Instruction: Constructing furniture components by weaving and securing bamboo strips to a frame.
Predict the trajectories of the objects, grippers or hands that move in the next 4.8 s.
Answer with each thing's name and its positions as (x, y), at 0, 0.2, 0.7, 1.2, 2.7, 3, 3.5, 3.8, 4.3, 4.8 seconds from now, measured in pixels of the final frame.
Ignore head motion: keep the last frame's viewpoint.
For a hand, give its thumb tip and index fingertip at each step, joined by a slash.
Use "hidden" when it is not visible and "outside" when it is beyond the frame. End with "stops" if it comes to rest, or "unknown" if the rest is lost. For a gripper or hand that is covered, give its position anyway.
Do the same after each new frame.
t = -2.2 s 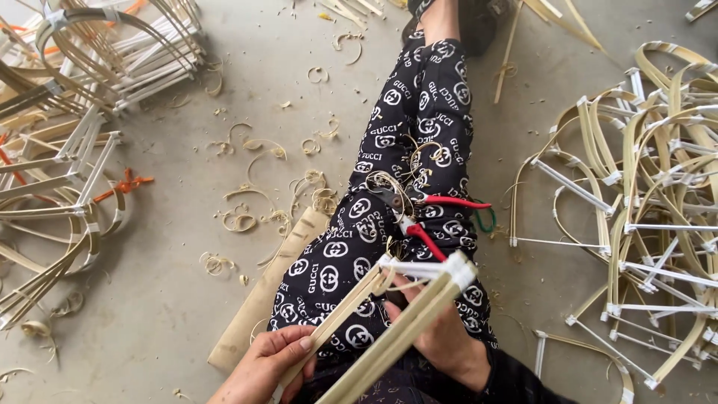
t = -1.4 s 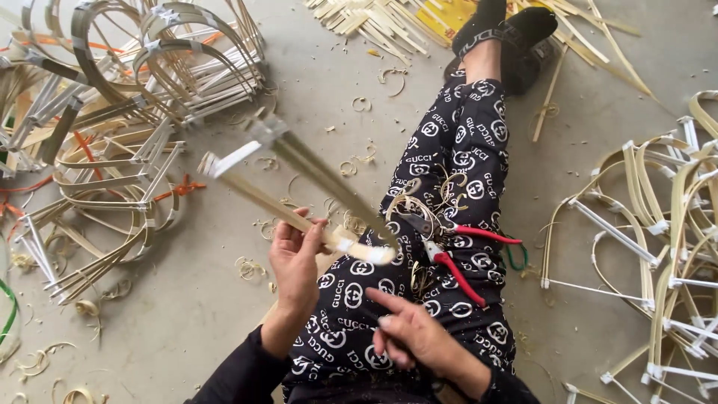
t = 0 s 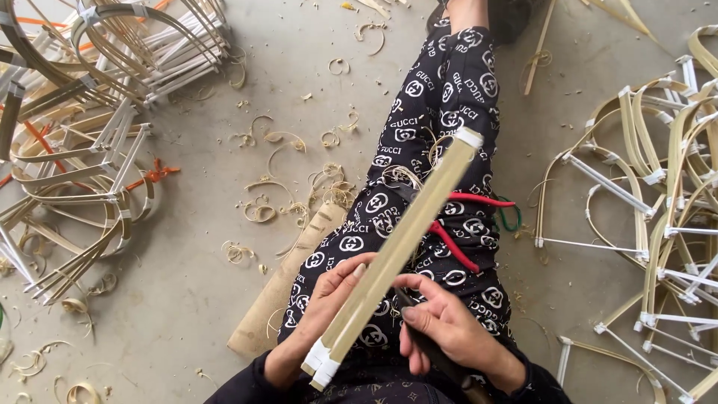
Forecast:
D-shaped bamboo frame with white crossbar: (387, 264) (430, 273) (414, 320) (505, 330) (471, 319) (430, 335) (392, 334) (387, 343) (362, 351) (367, 333)
wooden-handled knife: (432, 342) (424, 339) (405, 333) (387, 326) (383, 339) (420, 343) (391, 334) (380, 354) hidden hidden
left hand: (360, 273)/(380, 259) (371, 266)/(393, 260) (342, 302)/(359, 305) (370, 288)/(387, 289) (344, 314)/(362, 317) (314, 337)/(331, 336) (354, 326)/(379, 324) (333, 352)/(353, 339) (308, 374)/(320, 360) (330, 351)/(341, 336)
right hand: (408, 307)/(391, 292) (395, 326)/(378, 306) (407, 316)/(394, 306) (386, 339)/(378, 297) (389, 346)/(377, 329) (414, 320)/(404, 308) (384, 321)/(379, 304) (373, 331)/(363, 319) (380, 339)/(373, 323) (385, 322)/(372, 307)

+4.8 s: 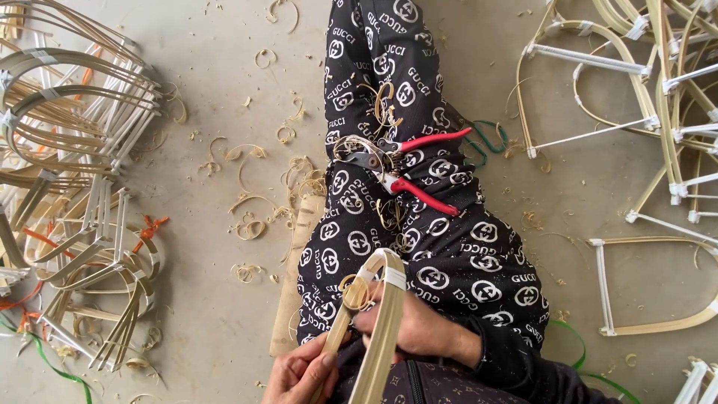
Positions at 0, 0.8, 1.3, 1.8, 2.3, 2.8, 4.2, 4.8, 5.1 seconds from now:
D-shaped bamboo frame with white crossbar: (365, 325) (354, 327) (336, 290) (180, 302) (261, 309) (265, 325) (253, 320) (365, 320) (357, 325)
wooden-handled knife: hidden hidden hidden (429, 291) (418, 283) (391, 305) (430, 299) (428, 335) (426, 340)
left hand: (331, 355)/(341, 335) (326, 362)/(336, 339) (321, 314)/(332, 294) (274, 297)/(297, 275) (296, 318)/(315, 295) (289, 272)/(297, 246) (320, 273)/(321, 240) (334, 292)/(350, 275) (336, 292)/(354, 283)
right hand: (359, 318)/(346, 306) (370, 323)/(362, 280) (357, 277)/(339, 241) (312, 232)/(277, 209) (326, 238)/(320, 194) (324, 265)/(302, 255) (378, 231)/(365, 201) (358, 294)/(352, 254) (358, 305)/(361, 260)

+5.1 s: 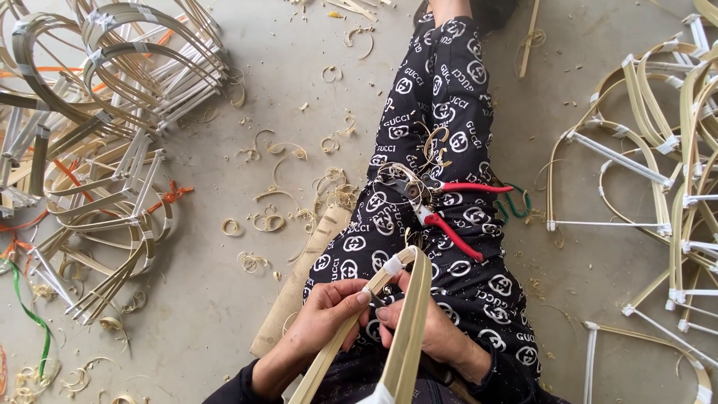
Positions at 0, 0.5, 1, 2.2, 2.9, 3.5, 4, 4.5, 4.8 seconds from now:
D-shaped bamboo frame with white crossbar: (376, 331) (380, 338) (366, 332) (373, 330) (359, 307) (406, 292) (398, 313) (411, 309) (395, 314)
wooden-handled knife: (438, 365) (437, 365) (425, 355) (430, 361) (442, 353) (431, 360) (381, 317) (381, 311) (383, 309)
left hand: (365, 293)/(381, 291) (357, 311)/(372, 306) (355, 310)/(368, 301) (360, 300)/(373, 295) (354, 309)/(363, 290) (366, 294)/(377, 292) (357, 316)/(371, 310) (360, 304)/(372, 298) (351, 318)/(365, 310)
right hand: (381, 312)/(388, 272) (382, 312)/(370, 303) (388, 307)/(381, 318) (384, 306)/(374, 285) (399, 290)/(391, 266) (383, 306)/(380, 286) (377, 320)/(371, 311) (373, 315)/(367, 292) (375, 312)/(362, 303)

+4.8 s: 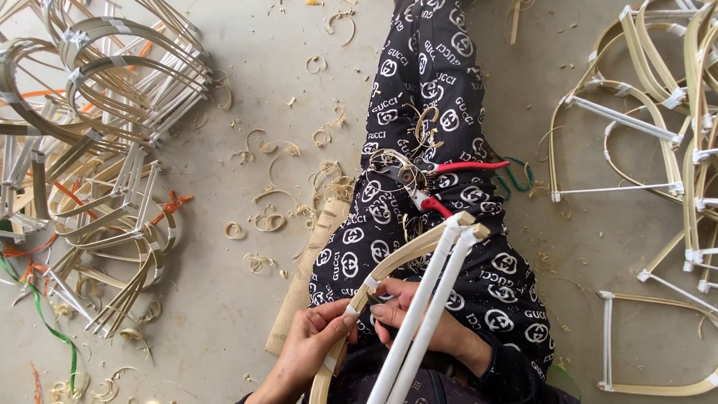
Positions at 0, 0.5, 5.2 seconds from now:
wooden-handled knife: (381, 305) (377, 311) (377, 287)
left hand: (351, 317)/(365, 307) (354, 305)/(366, 298) outside
right hand: (373, 309)/(361, 301) (369, 313)/(362, 292) (553, 143)/(551, 131)

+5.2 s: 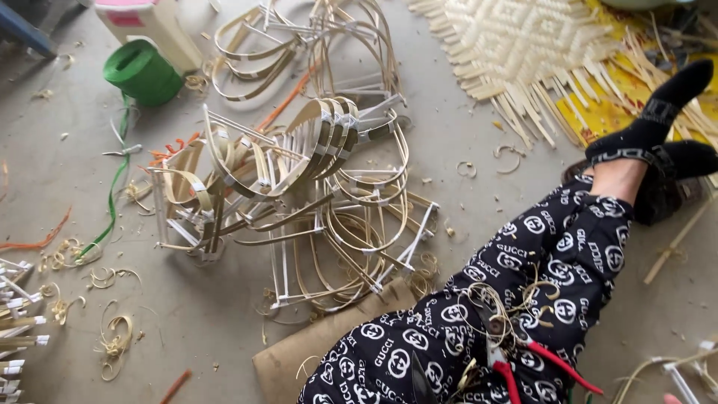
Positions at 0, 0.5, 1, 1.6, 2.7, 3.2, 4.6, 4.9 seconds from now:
D-shaped bamboo frame with white crossbar: (368, 157) (379, 150) (399, 177) (601, 365) (455, 383) outside outside outside
red-handled pruning shears: (510, 357) (510, 357) (536, 353) (613, 377) outside outside outside outside
left hand: (195, 386)/(187, 381) (403, 195)/(408, 181) (356, 218)/(373, 210) (514, 395)/outside (543, 373)/(563, 374) (544, 395)/(562, 401) outside (507, 397)/(531, 403)
right hand: (652, 391)/(654, 377) (505, 391)/(554, 347) (532, 401)/(568, 344) (596, 373)/(581, 342) outside outside outside (538, 402)/(547, 396)

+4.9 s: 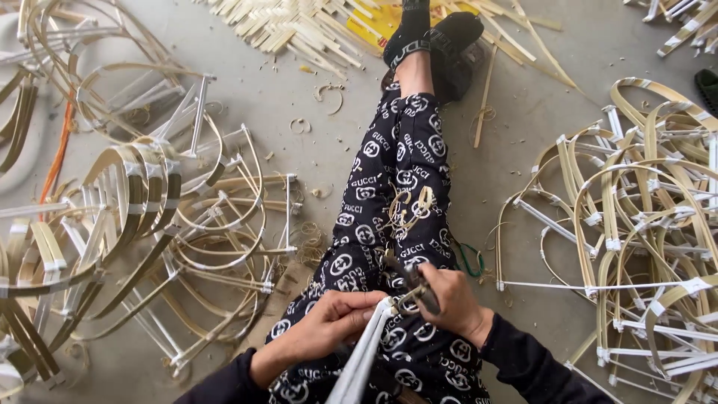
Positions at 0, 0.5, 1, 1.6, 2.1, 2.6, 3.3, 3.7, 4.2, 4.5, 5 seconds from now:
D-shaped bamboo frame with white crossbar: (363, 350) (388, 305) (395, 330) (402, 342) (383, 343) (384, 357) (327, 301) (407, 291) (548, 212) hidden hidden
D-shaped bamboo frame with white crossbar: (239, 213) (239, 213) (239, 213) (239, 213) (239, 213) (239, 213) (239, 213) (239, 213) (239, 213) (243, 220) (171, 205)
red-handled pruning shears: (417, 290) (440, 263) (441, 302) (472, 324) (470, 303) (419, 325) (418, 310) (393, 304) stops
left hand: (371, 312)/(392, 303) (339, 367)/(340, 303) (394, 284)/(408, 274) (388, 300)/(403, 291) (384, 303)/(401, 296) (389, 321)/(408, 320) (271, 226)/(286, 211) (356, 348)/(362, 267) (288, 224)/(283, 192) (287, 248)/(290, 250) (38, 240)/(14, 214)
right hand: (412, 292)/(416, 282) (405, 275)/(403, 257) (413, 316)/(418, 291) (449, 310)/(455, 281) (447, 319)/(444, 281) (414, 336)/(417, 280) (391, 325)/(409, 259) (424, 280)/(407, 269) (569, 275)/(549, 262) (632, 294)/(616, 289) (396, 332)/(394, 270)

